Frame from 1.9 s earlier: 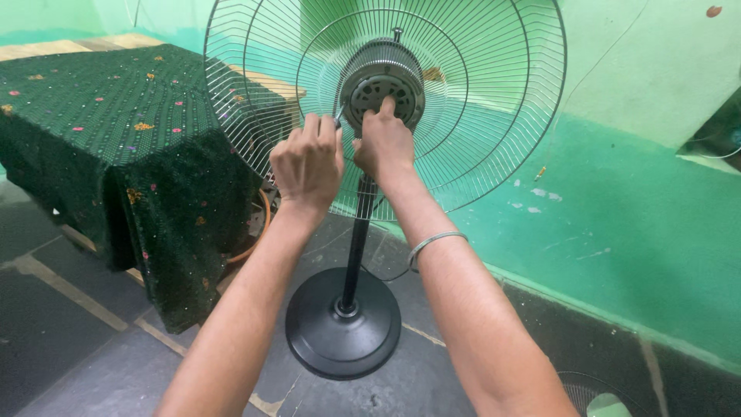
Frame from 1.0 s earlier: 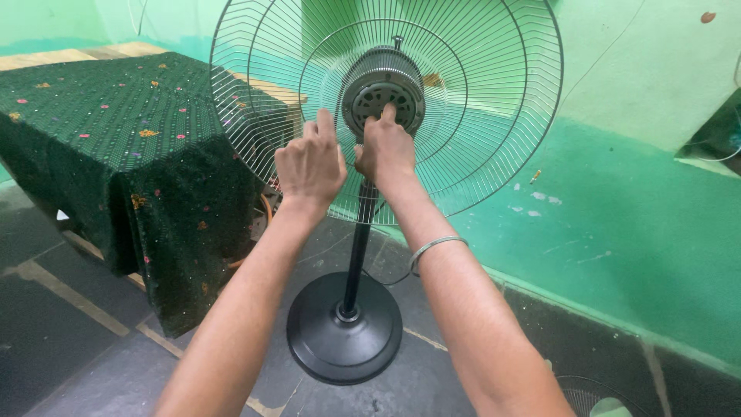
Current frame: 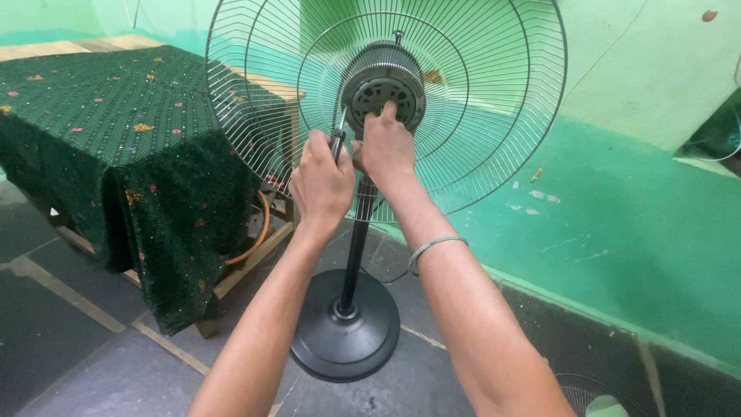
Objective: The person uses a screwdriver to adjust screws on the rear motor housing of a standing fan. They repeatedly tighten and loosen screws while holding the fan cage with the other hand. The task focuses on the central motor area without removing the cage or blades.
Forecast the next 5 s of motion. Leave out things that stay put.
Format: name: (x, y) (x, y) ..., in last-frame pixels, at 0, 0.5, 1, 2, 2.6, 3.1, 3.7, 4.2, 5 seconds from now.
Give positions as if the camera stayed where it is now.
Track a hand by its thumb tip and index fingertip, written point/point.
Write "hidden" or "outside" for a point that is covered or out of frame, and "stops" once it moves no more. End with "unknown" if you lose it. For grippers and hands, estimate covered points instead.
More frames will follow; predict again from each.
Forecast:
left hand: (343, 146)/(327, 147) (342, 149)/(327, 150) (347, 148)/(329, 144) (346, 141)/(323, 142) (342, 136)/(323, 141) (340, 131)/(327, 131) (342, 127)/(323, 139) (334, 137)/(320, 131) (335, 135)/(319, 136)
right hand: (354, 146)/(374, 130) (353, 144)/(374, 130) (354, 143)/(374, 129) (354, 142)/(373, 129) (360, 144)/(378, 113) (359, 145)/(377, 116) (358, 147)/(377, 115) (357, 146)/(377, 123) (356, 146)/(376, 123)

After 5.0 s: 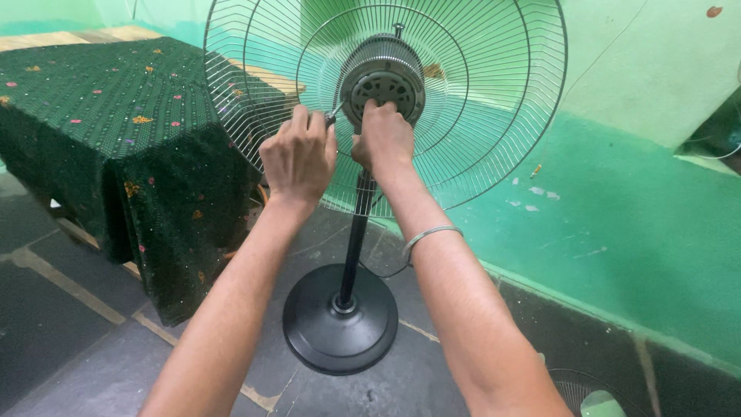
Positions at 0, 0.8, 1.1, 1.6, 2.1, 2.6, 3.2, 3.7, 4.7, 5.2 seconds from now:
left hand: (332, 129)/(317, 130) (339, 136)/(315, 135) (342, 135)/(323, 131) (332, 137)/(321, 121) (337, 120)/(321, 132) (316, 123)/(320, 113) (337, 128)/(320, 127) (333, 133)/(319, 124) (329, 136)/(320, 120) (345, 140)/(315, 132)

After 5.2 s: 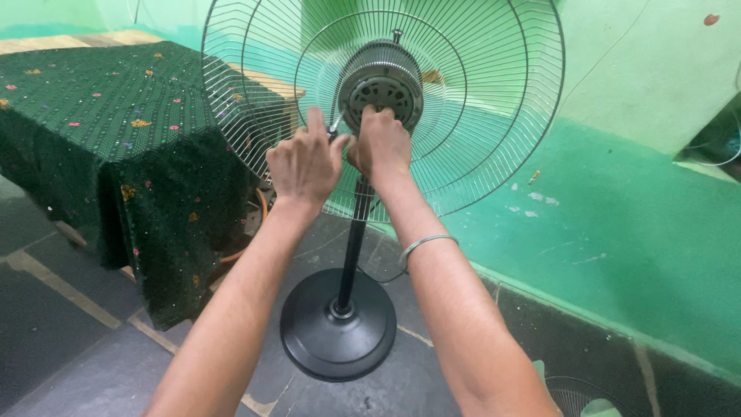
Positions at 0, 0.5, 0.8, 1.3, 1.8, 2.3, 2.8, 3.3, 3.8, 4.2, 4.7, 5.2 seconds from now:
black-handled screwdriver: (332, 132) (323, 139) (316, 169) (349, 238) (361, 272) (353, 276) (352, 264) (348, 265) (358, 247) (367, 220) (388, 113) (393, 96)
left hand: (344, 142)/(314, 135) (324, 136)/(312, 133) (310, 168)/(320, 168) (345, 234)/(351, 234) (358, 271)/(362, 271) (350, 274)/(355, 273) (348, 264)/(353, 263) (348, 264)/(348, 260) (363, 243)/(355, 235) (354, 218)/(351, 201) (256, 168)/(200, 117) (240, 159)/(200, 129)
right hand: (354, 139)/(372, 123) (353, 137)/(370, 120) (350, 140)/(370, 119) (374, 158)/(390, 130) (413, 348)/(418, 360) outside (377, 401)/(376, 402) (390, 361)/(388, 357) (378, 260)/(355, 250) (382, 207)/(356, 218) (384, 113)/(378, 108) (389, 99)/(394, 74)

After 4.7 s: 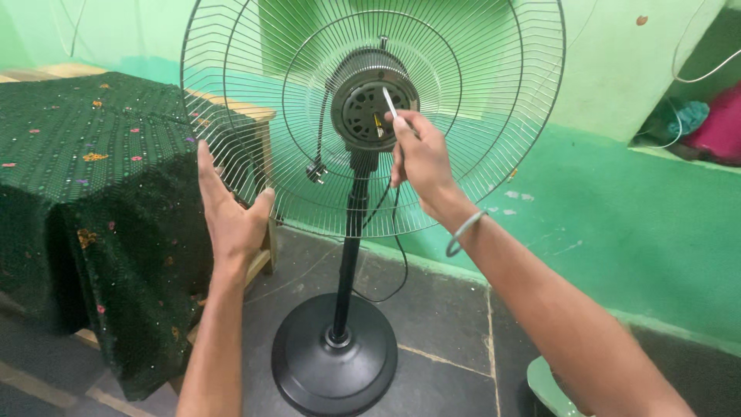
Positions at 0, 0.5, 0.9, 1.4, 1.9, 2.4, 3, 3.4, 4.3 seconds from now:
black-handled screwdriver: (399, 120) (401, 104) (399, 104) (399, 103) (401, 105) (406, 102) (404, 95) (402, 94) (408, 102)
left hand: (264, 190)/(199, 140) (246, 182)/(201, 152) (247, 184)/(203, 151) (247, 184)/(203, 153) (249, 186)/(205, 154) (237, 191)/(217, 153) (240, 193)/(220, 161) (241, 191)/(221, 163) (254, 197)/(223, 155)
right hand: (397, 120)/(386, 117) (399, 107)/(398, 82) (397, 107)/(395, 81) (398, 107)/(395, 81) (405, 97)/(393, 107) (408, 85)/(392, 104) (411, 86)/(411, 116) (401, 95)/(414, 107) (403, 96)/(410, 117)

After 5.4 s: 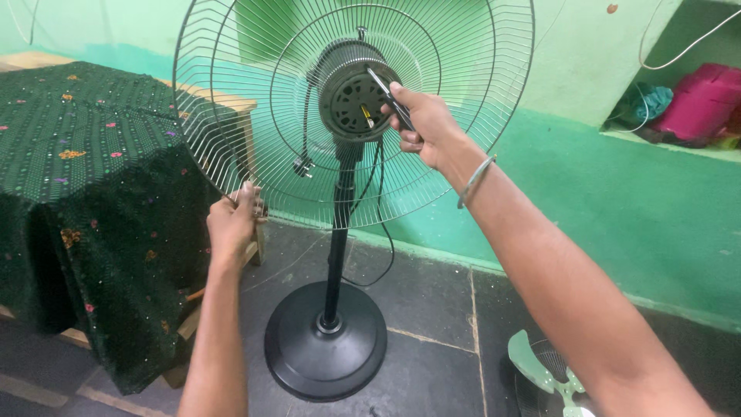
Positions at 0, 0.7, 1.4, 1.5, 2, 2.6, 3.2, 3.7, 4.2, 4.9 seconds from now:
left hand: (249, 179)/(258, 191) (241, 175)/(257, 195) (243, 178)/(258, 197) (243, 179)/(258, 197) (241, 179)/(258, 196) (241, 179)/(256, 205) (241, 180)/(255, 207) (242, 182)/(256, 205) (240, 179)/(254, 199) (243, 180)/(256, 195)

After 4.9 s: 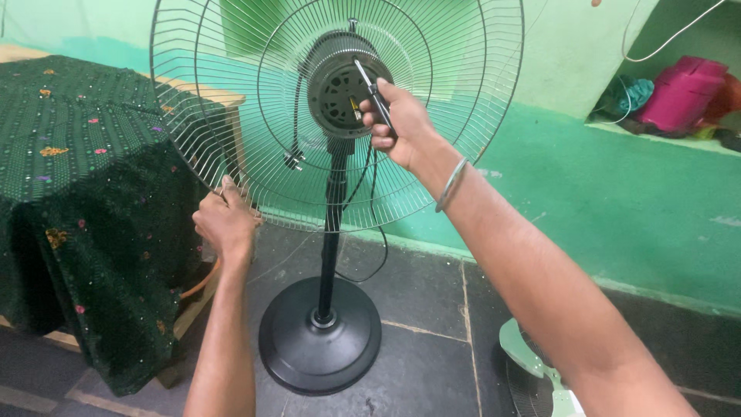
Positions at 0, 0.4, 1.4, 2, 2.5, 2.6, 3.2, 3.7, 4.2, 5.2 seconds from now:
right hand: (379, 80)/(369, 106) (381, 75)/(367, 95) (378, 87)/(354, 95) (380, 82)/(350, 97) (373, 74)/(366, 97) (379, 75)/(362, 99) (373, 67)/(365, 93) (363, 69)/(363, 88) (372, 76)/(359, 97) (358, 71)/(354, 90)

